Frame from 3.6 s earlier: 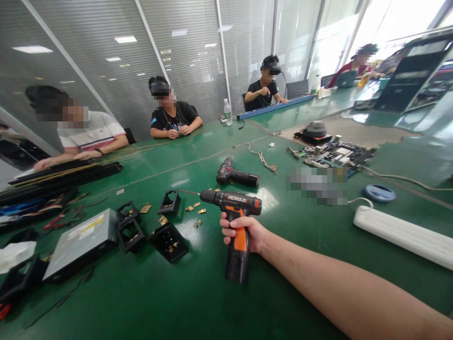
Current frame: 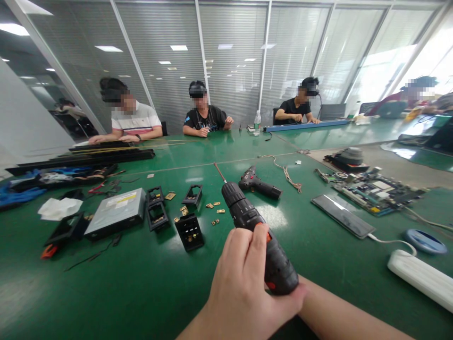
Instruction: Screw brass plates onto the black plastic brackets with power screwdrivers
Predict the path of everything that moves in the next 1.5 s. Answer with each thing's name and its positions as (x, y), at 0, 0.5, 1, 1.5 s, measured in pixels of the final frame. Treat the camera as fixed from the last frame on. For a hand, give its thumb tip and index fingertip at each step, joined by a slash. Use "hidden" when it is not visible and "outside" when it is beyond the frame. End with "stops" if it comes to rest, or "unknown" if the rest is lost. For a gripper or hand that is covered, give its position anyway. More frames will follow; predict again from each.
left hand: (286, 270)/(273, 227) (290, 268)/(274, 227) (217, 238)/(215, 207) (159, 212)/(168, 210)

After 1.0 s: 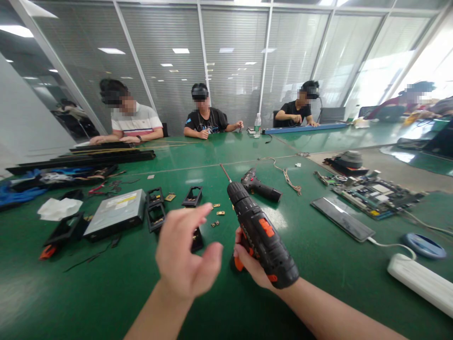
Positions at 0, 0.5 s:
left hand: (218, 241)/(216, 209) (159, 213)/(168, 212)
right hand: (223, 244)/(222, 236) (229, 253)/(226, 246)

